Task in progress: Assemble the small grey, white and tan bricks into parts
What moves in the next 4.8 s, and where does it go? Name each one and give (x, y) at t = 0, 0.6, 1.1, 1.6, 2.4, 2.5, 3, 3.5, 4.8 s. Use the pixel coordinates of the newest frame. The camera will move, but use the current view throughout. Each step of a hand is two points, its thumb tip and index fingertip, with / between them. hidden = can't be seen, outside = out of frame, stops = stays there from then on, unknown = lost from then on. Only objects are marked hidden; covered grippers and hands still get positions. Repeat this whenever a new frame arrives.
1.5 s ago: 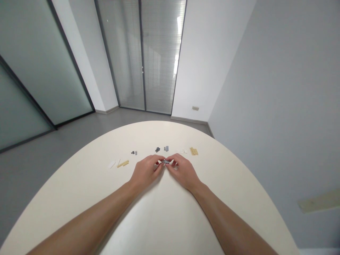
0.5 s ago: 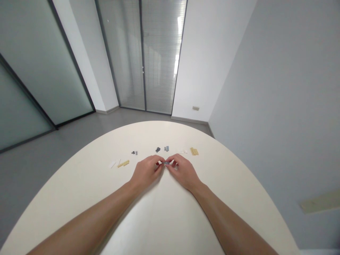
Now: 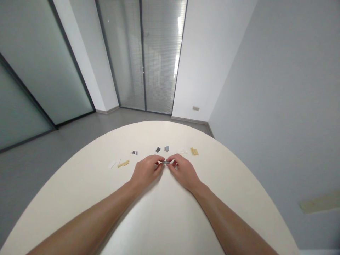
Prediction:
grey brick strip: (166, 162) (165, 164) (165, 164) (165, 165) (163, 163) (163, 163) (166, 153) stops
left hand: (160, 164)/(164, 162) (160, 166)/(165, 165) (161, 165)/(164, 167) (161, 165)/(165, 167) (158, 164)/(162, 164) (159, 164)/(162, 164) (159, 164)/(161, 163) (158, 164)/(161, 163) (157, 166)/(150, 156)
right hand: (170, 164)/(167, 162) (171, 165)/(167, 164) (171, 166)/(167, 164) (171, 166)/(167, 165) (167, 168)/(164, 167) (167, 168)/(163, 165) (166, 169)/(165, 158) stops

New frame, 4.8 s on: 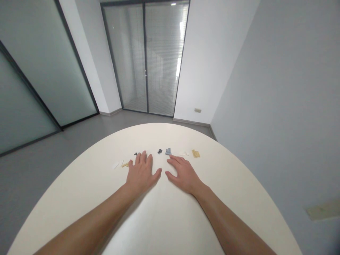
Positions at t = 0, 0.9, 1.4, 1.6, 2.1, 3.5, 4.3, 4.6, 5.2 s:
long tan brick strip: (125, 165) (157, 162) (166, 165) (165, 165) (166, 164) stops
left hand: (159, 168)/(152, 158) (152, 164)/(157, 157) (161, 166)/(166, 162) (161, 166)/(166, 162) (163, 165)/(165, 165) (160, 165)/(163, 164) stops
right hand: (167, 172)/(167, 161) (168, 172)/(167, 162) (169, 169)/(166, 165) (169, 167)/(166, 167) (170, 164)/(168, 164) (172, 163)/(170, 163) stops

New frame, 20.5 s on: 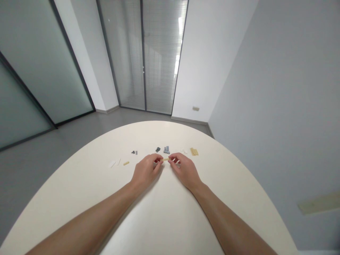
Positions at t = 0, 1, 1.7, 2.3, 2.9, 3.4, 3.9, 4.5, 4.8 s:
long tan brick strip: (166, 159) (166, 159) (166, 159) (167, 158) (191, 146) (193, 149) stops
right hand: (171, 161)/(169, 159) (171, 160)/(169, 159) (171, 160)/(169, 159) (174, 160)/(170, 159) (194, 149)/(194, 149) (195, 150)/(195, 151) stops

